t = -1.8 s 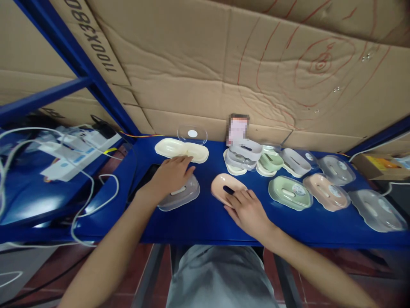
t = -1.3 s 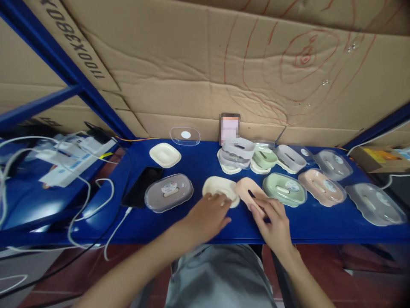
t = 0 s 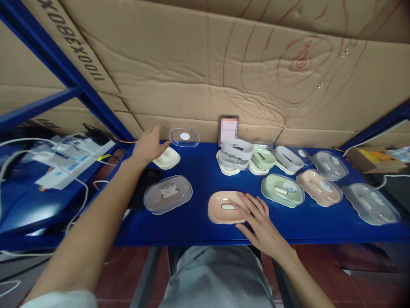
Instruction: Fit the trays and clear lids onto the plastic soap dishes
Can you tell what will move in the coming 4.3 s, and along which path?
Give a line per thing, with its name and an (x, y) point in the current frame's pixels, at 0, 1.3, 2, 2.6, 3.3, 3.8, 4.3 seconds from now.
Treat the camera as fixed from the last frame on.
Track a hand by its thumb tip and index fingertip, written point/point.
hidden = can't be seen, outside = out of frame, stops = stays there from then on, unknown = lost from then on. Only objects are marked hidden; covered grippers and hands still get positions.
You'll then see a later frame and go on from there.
pink slotted soap tray: (228, 207) (229, 207) (228, 207) (224, 209) (216, 194) (195, 164) (195, 164)
clear lid with sticker: (184, 137) (229, 190) (228, 203) (224, 207) (216, 191) (195, 161) (195, 161)
cream soap dish base: (167, 158) (167, 158) (167, 158) (167, 158) (167, 158) (164, 155) (212, 196)
left hand: (169, 141)/(164, 125) (214, 184)/(219, 186) (221, 220)/(221, 196) (217, 227)/(217, 201) (175, 190)/(179, 175) (170, 165)/(169, 161) (224, 215)/(227, 211)
right hand: (239, 224)/(232, 205) (247, 220)/(253, 214) (234, 221)/(236, 198) (233, 225)/(229, 203) (221, 208)/(219, 188) (226, 175)/(224, 161) (245, 164)/(243, 158)

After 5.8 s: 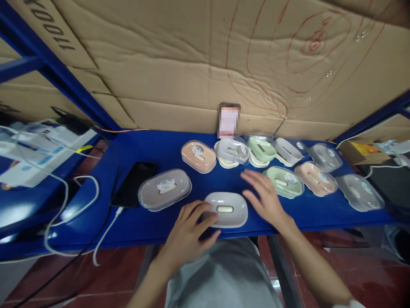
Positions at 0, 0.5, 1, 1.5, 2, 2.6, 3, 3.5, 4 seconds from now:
grey slotted soap tray: (225, 210) (226, 209) (225, 209) (224, 207) (224, 209) (224, 210) (220, 201) (196, 171) (181, 165)
clear lid with sticker: (234, 151) (231, 149) (230, 150) (232, 162) (224, 206) (224, 207) (220, 199) (197, 167) (182, 161)
grey lidded soap dish: (165, 189) (165, 189) (165, 189) (165, 189) (165, 189) (165, 189) (168, 181) (168, 142) (168, 142)
grey slotted soap tray: (230, 153) (230, 153) (230, 153) (230, 153) (230, 153) (230, 153) (230, 153) (230, 153) (233, 175)
left hand: (214, 226)/(218, 218) (212, 223)/(218, 217) (213, 224)/(218, 217) (212, 222)/(216, 209) (212, 222)/(208, 193) (210, 222)/(211, 197) (175, 202)/(177, 191) (181, 176)/(183, 162) (191, 190)/(197, 176)
right hand: (243, 192)/(240, 176) (245, 155)/(245, 148) (233, 151)/(232, 144) (231, 177)/(231, 156) (229, 225)/(219, 205) (227, 227)/(218, 206) (224, 221)/(218, 198) (206, 177)/(204, 158) (238, 193)/(232, 182)

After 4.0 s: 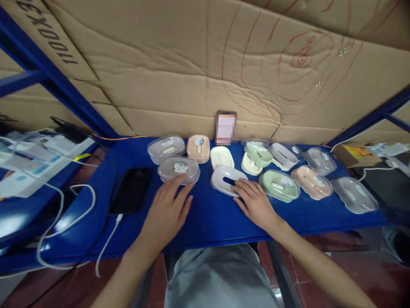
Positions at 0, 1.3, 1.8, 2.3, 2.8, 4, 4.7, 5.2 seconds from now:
grey slotted soap tray: (229, 181) (225, 210) (221, 209) (219, 209) (219, 210) (220, 210) (203, 182) (178, 148)
clear lid with sticker: (256, 144) (256, 144) (255, 144) (254, 147) (242, 171) (220, 207) (203, 178) (179, 144)
left hand: (189, 196)/(194, 182) (217, 227)/(223, 217) (214, 227)/(221, 216) (213, 227)/(220, 219) (211, 226)/(217, 210) (212, 227)/(211, 215) (195, 199)/(187, 187) (178, 161)/(165, 142)
right hand: (236, 198)/(229, 187) (237, 228)/(228, 217) (257, 154)/(255, 143) (257, 147)/(257, 142) (258, 183)/(257, 170) (239, 222)/(226, 213) (242, 214)/(240, 193) (241, 207)/(239, 189)

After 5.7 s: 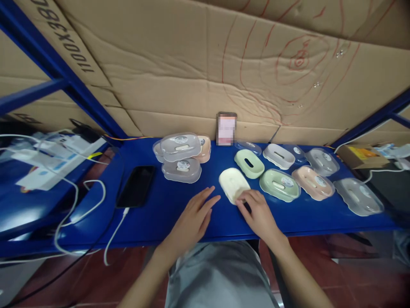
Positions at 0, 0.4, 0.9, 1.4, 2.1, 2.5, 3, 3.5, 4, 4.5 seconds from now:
green slotted soap tray: (249, 163) (247, 169) (220, 203) (219, 204) (217, 203) (215, 204) (215, 206) (160, 205) (162, 201) (162, 201)
cream soap dish base: (234, 185) (222, 211) hidden hidden hidden hidden hidden hidden hidden hidden
clear lid with sticker: (248, 147) (248, 147) (248, 147) (248, 147) (218, 190) (217, 201) (216, 203) (161, 202) (163, 196) (163, 196)
green lidded soap dish: (280, 185) (280, 185) (280, 185) (280, 185) (280, 185) (280, 185) (280, 185) (259, 176) (249, 154) (249, 154)
grey slotted soap tray: (279, 156) (279, 156) (279, 156) (279, 156) (279, 156) (279, 156) (279, 156) (279, 156) (278, 166) (233, 215)
cream soap dish base: hidden hidden hidden hidden hidden hidden hidden hidden (271, 172) (224, 232)
left hand: (208, 210)/(220, 197) (212, 223)/(214, 221) (209, 219)/(213, 203) (210, 220)/(214, 208) (206, 217)/(203, 195) (206, 218)/(205, 196) (202, 220)/(202, 200) (154, 223)/(146, 206) (204, 228)/(214, 220) (225, 232)/(221, 197)
right hand: (238, 201)/(236, 198) (244, 186)/(244, 173) (227, 220)/(220, 210) (239, 173)/(238, 161) (228, 205)/(221, 185) (225, 220)/(214, 203) (234, 218)/(228, 193) (266, 189)/(264, 175) (273, 177)/(273, 168) (243, 233)/(230, 222)

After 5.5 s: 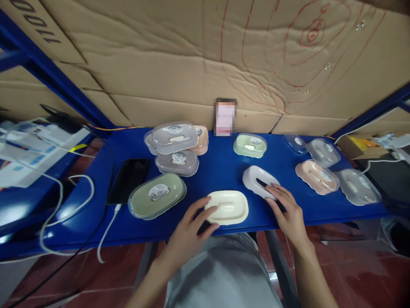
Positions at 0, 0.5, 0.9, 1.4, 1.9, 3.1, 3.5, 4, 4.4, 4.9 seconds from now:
green slotted soap tray: (158, 196) (158, 196) (158, 196) (158, 196) (158, 196) (158, 196) (161, 196) (204, 183) (219, 170) (226, 170)
clear lid with sticker: (158, 192) (158, 192) (158, 192) (158, 192) (158, 192) (158, 192) (160, 191) (205, 178) (220, 165) (227, 165)
grey slotted soap tray: (261, 182) (226, 204) (227, 206) (224, 204) (224, 206) (255, 155) (270, 152) stops
clear lid with sticker: (296, 144) (296, 144) (295, 144) (276, 174) (225, 202) (256, 151) (271, 149) stops
pink slotted soap tray: (317, 176) (317, 176) (317, 176) (317, 176) (317, 176) (317, 176) (314, 174) (279, 177) (271, 183) (270, 181)
clear lid with sticker: (320, 175) (320, 175) (320, 175) (320, 175) (320, 175) (320, 175) (317, 172) (285, 173) (288, 175) (282, 162)
left hand: (214, 221)/(216, 211) (215, 222)/(221, 216) (215, 221)/(220, 215) (212, 220)/(217, 214) (215, 222)/(213, 196) (222, 202)/(229, 186) (169, 203)/(165, 183) (205, 192)/(208, 179) (223, 173)/(221, 163) (228, 174)/(227, 164)
right hand: (268, 200)/(264, 188) (237, 226)/(227, 217) (282, 150)/(293, 142) (272, 180)/(276, 169) (230, 219)/(224, 203) (253, 154)/(256, 141) (311, 181)/(322, 168) (280, 187)/(279, 170) (270, 184)/(270, 170) (258, 190)/(255, 182)

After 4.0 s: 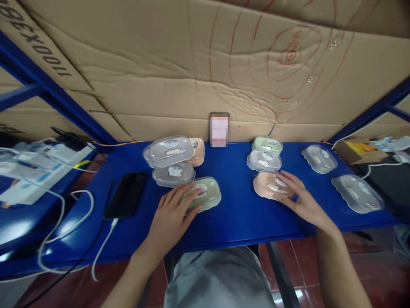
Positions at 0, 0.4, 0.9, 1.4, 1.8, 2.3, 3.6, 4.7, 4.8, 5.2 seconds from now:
green slotted soap tray: (200, 194) (215, 181) (222, 180) (215, 177) (212, 181) (216, 187) (208, 182) stops
clear lid with sticker: (200, 190) (215, 176) (222, 175) (216, 172) (213, 174) (215, 177) (219, 153) stops
pink slotted soap tray: (273, 187) (264, 193) (264, 191) (261, 188) (261, 188) (261, 188) (261, 188) (261, 188) (261, 188) (255, 191)
clear lid with sticker: (275, 183) (274, 186) (265, 175) (265, 175) (265, 175) (265, 175) (256, 164) (233, 163) stops
cream soap dish base: hidden hidden hidden hidden hidden hidden (263, 208) (257, 203) (257, 203) (261, 211)
left hand: (200, 205)/(203, 190) (217, 184)/(215, 174) (222, 185)/(222, 175) (215, 180)/(217, 172) (209, 174)/(210, 171) (210, 176)/(212, 174) (244, 213)/(256, 199) (255, 226)/(260, 213) (253, 229)/(258, 215) (247, 228)/(253, 220)
right hand: (277, 196)/(276, 178) (266, 193)/(265, 180) (255, 200)/(251, 192) (222, 191)/(225, 190) (215, 198)/(209, 188) (211, 203)/(206, 195) (267, 164)/(262, 162) (265, 172)/(260, 167) (266, 173)/(261, 167) (266, 170)/(260, 163)

